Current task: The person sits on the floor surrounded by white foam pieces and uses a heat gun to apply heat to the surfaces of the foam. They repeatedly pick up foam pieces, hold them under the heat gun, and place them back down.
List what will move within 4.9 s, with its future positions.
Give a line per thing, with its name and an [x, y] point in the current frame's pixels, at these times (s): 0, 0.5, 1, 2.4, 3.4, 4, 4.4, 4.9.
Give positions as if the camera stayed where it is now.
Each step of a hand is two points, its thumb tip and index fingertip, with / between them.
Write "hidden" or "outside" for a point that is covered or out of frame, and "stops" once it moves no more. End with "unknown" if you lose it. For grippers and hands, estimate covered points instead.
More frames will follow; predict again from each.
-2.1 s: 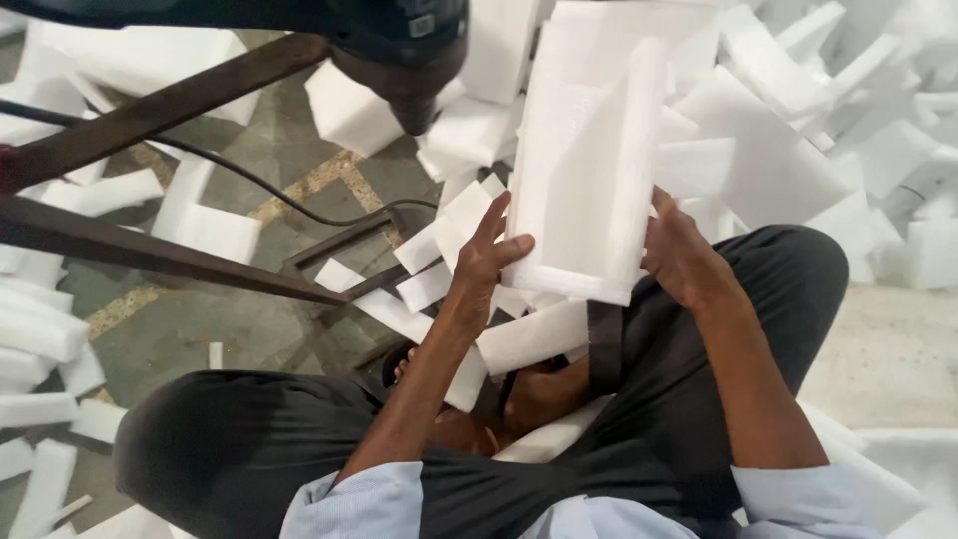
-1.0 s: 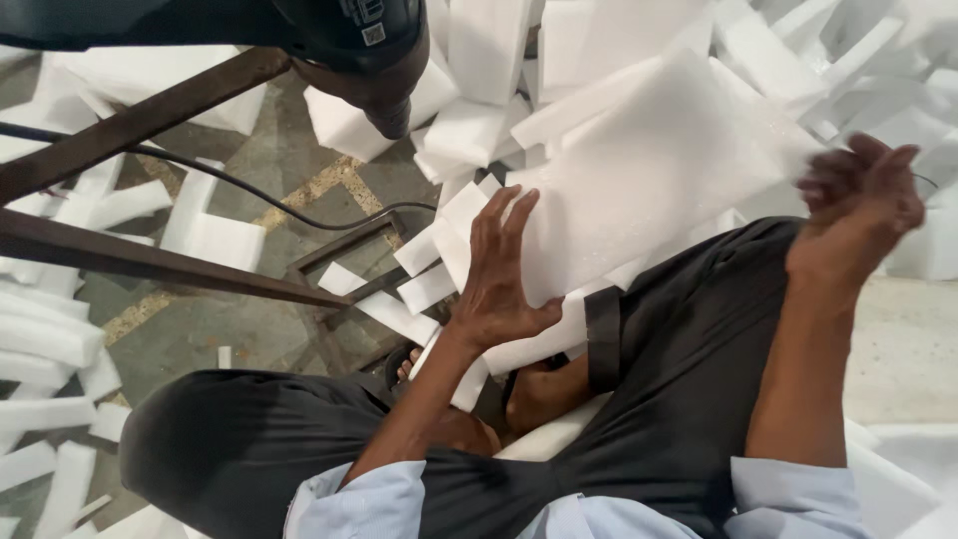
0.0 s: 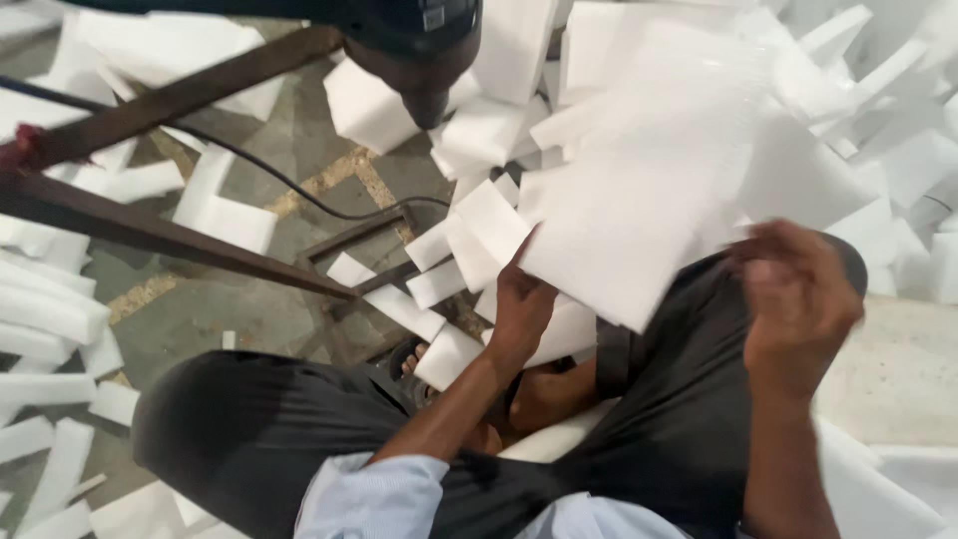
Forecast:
long white foam box: [651, 180] [844, 134] [858, 152] [764, 208] [721, 216] [683, 204] [671, 208] [629, 203]
small white foam end panel: hidden [467, 251] [479, 257] [551, 278] [533, 287] [478, 266] [484, 269] [467, 251]
curved white foam strip: [497, 225] [497, 225] [520, 232] [521, 181] stops
left hand: [554, 283]/[548, 224] [475, 230]/[449, 228] [482, 255]/[448, 253] [625, 369]/[554, 248] [602, 363]/[503, 211] [494, 263]/[465, 201] [501, 272]/[462, 202] [441, 238]/[435, 186]
right hand: [756, 266]/[762, 222] [868, 153]/[855, 125] [849, 161]/[863, 137] [759, 224]/[749, 192] [714, 227]/[702, 205] [626, 239]/[634, 217] [626, 240]/[629, 221] [593, 224]/[583, 208]

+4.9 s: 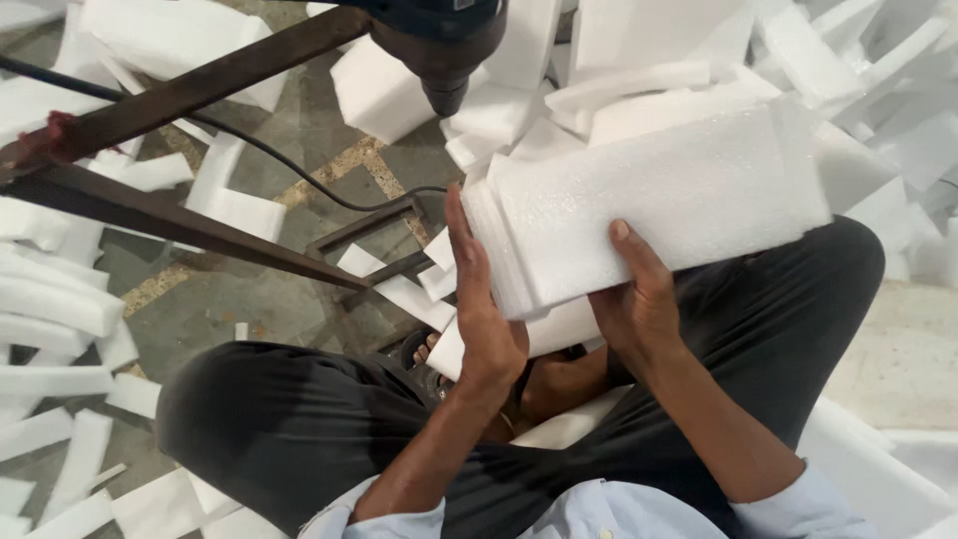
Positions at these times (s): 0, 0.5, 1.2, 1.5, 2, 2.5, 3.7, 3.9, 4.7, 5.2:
long white foam box: [656, 202] [578, 104] [581, 115] [634, 193] [706, 231] [718, 311] [601, 206] [598, 164] [604, 210] [623, 234]
small white foam end panel: [491, 252] [430, 156] [435, 176] [481, 222] [499, 274] [495, 279] [437, 226] [435, 187] [465, 241] [465, 256]
left hand: [467, 239]/[456, 186] [369, 144]/[390, 96] [387, 157]/[410, 117] [461, 226]/[461, 183] [517, 244]/[506, 218] [522, 282]/[492, 194] [414, 188]/[426, 167] [400, 139]/[399, 111] [437, 197]/[457, 169] [514, 253]/[447, 183]
right hand: [617, 224]/[603, 206] [557, 120]/[535, 116] [536, 152]/[545, 142] [576, 230]/[579, 223] [634, 335]/[646, 264] [830, 310]/[847, 243] [714, 184]/[697, 134] [719, 141]/[719, 106] [701, 178]/[716, 136] [724, 244]/[729, 172]

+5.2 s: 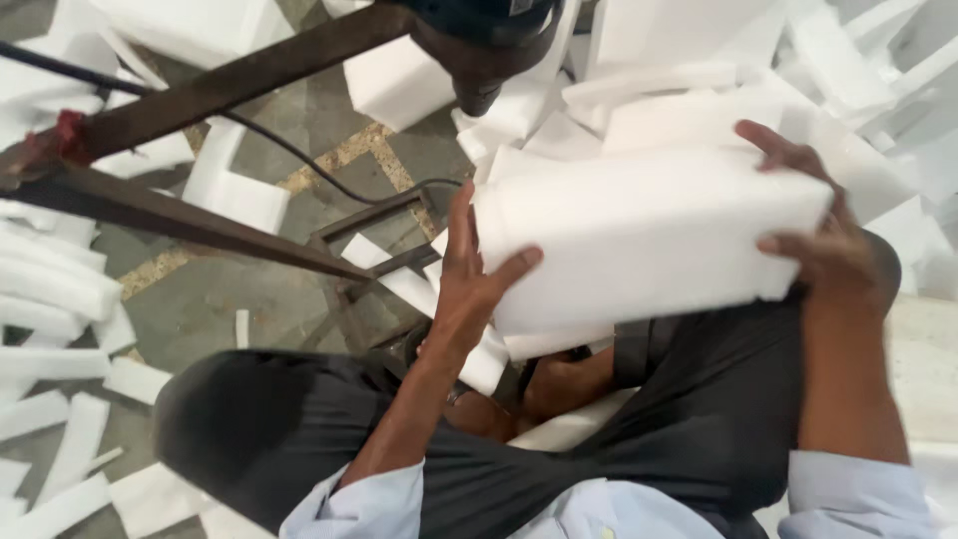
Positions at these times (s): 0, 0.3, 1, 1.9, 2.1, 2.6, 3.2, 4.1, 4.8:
long white foam box: [651, 240] [672, 260] [665, 235] [623, 223] [621, 225] [567, 153] [594, 174] [630, 222] [615, 160]
small white foam end panel: [486, 255] [555, 256] [512, 222] [491, 226] [490, 225] [442, 147] [469, 170] [490, 222] [457, 169]
left hand: [540, 254]/[469, 178] [602, 354]/[541, 177] [559, 258]/[510, 174] [493, 232]/[468, 172] [486, 225]/[463, 162] [384, 115]/[416, 55] [438, 132]/[449, 100] [474, 206]/[478, 187] [448, 193]/[436, 139]
right hand: [755, 255]/[763, 181] [759, 362]/[746, 181] [644, 316]/[593, 225] [615, 294]/[556, 207] [613, 291]/[557, 197] [572, 200]/[521, 92] [564, 217]/[514, 118] [712, 256]/[764, 166] [711, 121]/[753, 86]

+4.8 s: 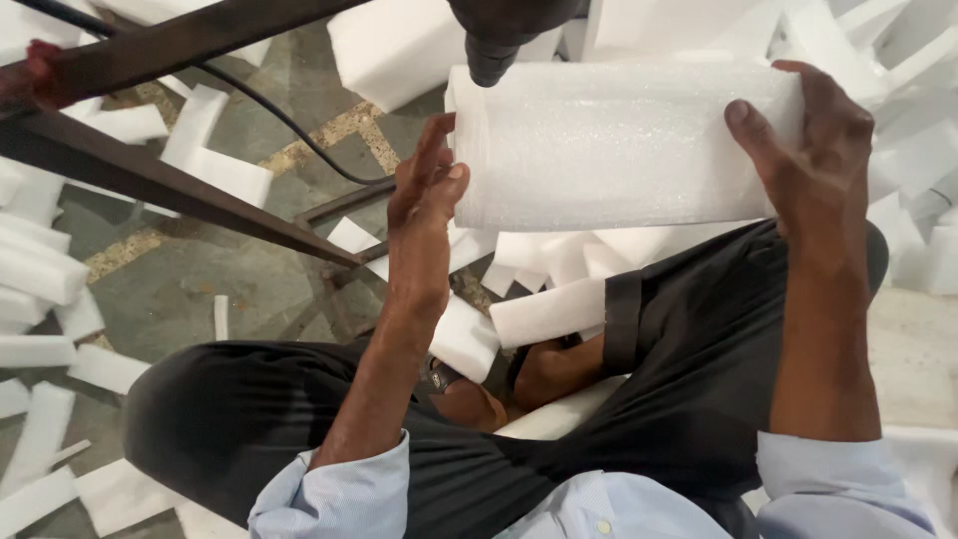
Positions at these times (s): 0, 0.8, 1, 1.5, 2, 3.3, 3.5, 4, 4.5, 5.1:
long white foam box: [629, 145] [712, 178] [703, 216] [735, 227] [713, 85] [651, 127] [668, 159] [826, 323] [808, 265] [838, 341]
small white foam end panel: [469, 150] [539, 211] [535, 247] [538, 240] [501, 88] [437, 135] [466, 159] [622, 390] [578, 363] [603, 377]
left hand: [460, 174]/[447, 119] [532, 237]/[530, 212] [513, 236]/[518, 219] [494, 278]/[505, 266] [423, 140]/[478, 101] [391, 160]/[423, 131] [424, 174]/[456, 158] [720, 474]/[566, 282] [674, 448]/[526, 267] [685, 459]/[608, 266]
right hand: [725, 109]/[766, 75] [923, 190]/[902, 163] [872, 221]/[878, 195] [866, 303]/[932, 203] [768, 235]/[847, 154] [788, 176]/[878, 62] [798, 209]/[888, 100] [942, 258]/outside [896, 263]/[949, 191] [847, 282]/[871, 225]

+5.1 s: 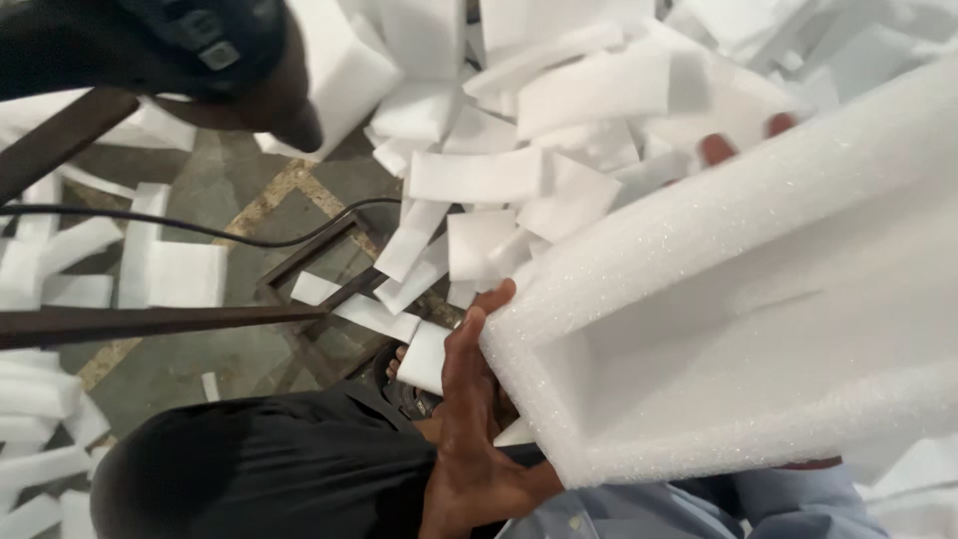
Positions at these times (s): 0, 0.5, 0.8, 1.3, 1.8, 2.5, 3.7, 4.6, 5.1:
long white foam box: [748, 299] [681, 166] [547, 159] [509, 129] [553, 123] [513, 152] outside hidden hidden
small white foam end panel: [536, 392] [487, 290] [430, 243] [373, 214] [384, 211] [383, 256] hidden hidden hidden
long white foam box: [337, 78] [337, 78] [337, 78] [337, 78] [337, 78] [337, 78] [337, 78] [337, 78] [273, 126]
left hand: [608, 465]/[478, 298] [557, 350]/[442, 249] [420, 255]/[411, 231] [348, 201]/[344, 185] [336, 258]/[381, 208] [423, 274]/[342, 209] [472, 277]/[472, 271] [518, 329]/[495, 307] [495, 312]/[468, 300]
right hand: [766, 226]/[781, 159] [694, 243]/[671, 199] [573, 198]/[551, 168] [525, 177]/[509, 143] [570, 214]/[583, 200] [609, 207]/[556, 160] [682, 20]/[670, 18] [400, 130]/[408, 95] [416, 113]/[416, 86]

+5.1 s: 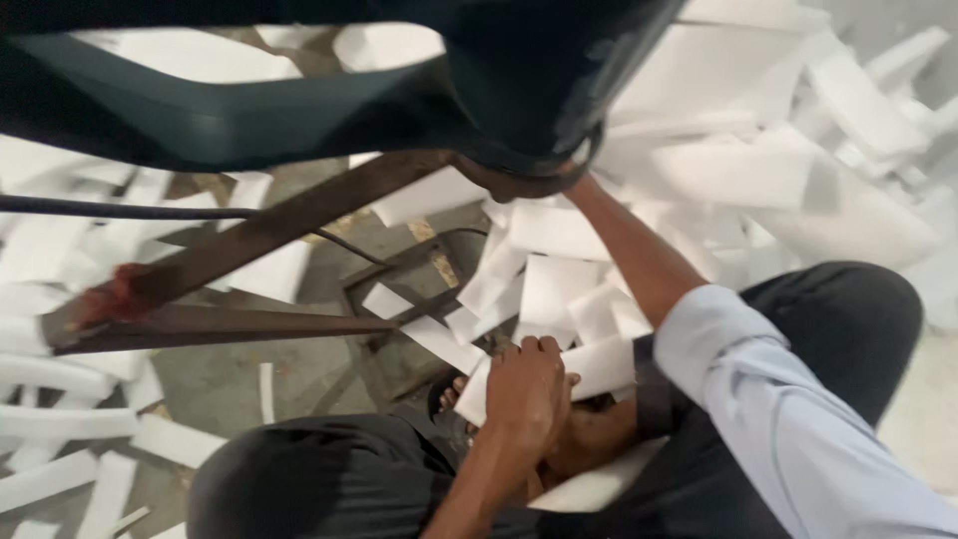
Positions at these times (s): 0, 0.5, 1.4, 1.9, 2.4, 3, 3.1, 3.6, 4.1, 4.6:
long white foam box: [449, 180] [609, 182] [617, 185] [868, 118] [867, 202] [935, 385] outside outside outside outside
small white foam end panel: [560, 292] [560, 292] [514, 274] [474, 266] [540, 287] [664, 419] [658, 422] [646, 422] [621, 421] [547, 407]
curved white foam strip: [557, 229] [557, 229] [583, 264] [563, 265] hidden hidden hidden hidden hidden hidden
left hand: [578, 380]/[549, 360] [556, 363]/[534, 343] [543, 330]/[497, 300] [507, 282]/[449, 259] [557, 385]/[540, 291] [717, 490]/[588, 330] [708, 496]/[575, 336] [703, 482]/[588, 341] [685, 501]/[565, 343] [569, 406]/[512, 309]
right hand: [515, 148]/[522, 121] [613, 170]/[594, 176] [625, 181]/[644, 172] outside [887, 132]/[894, 107] [900, 255]/[910, 172] [897, 267]/[903, 178] [886, 306]/[882, 218] [871, 315]/[877, 220] [803, 332]/[784, 238]

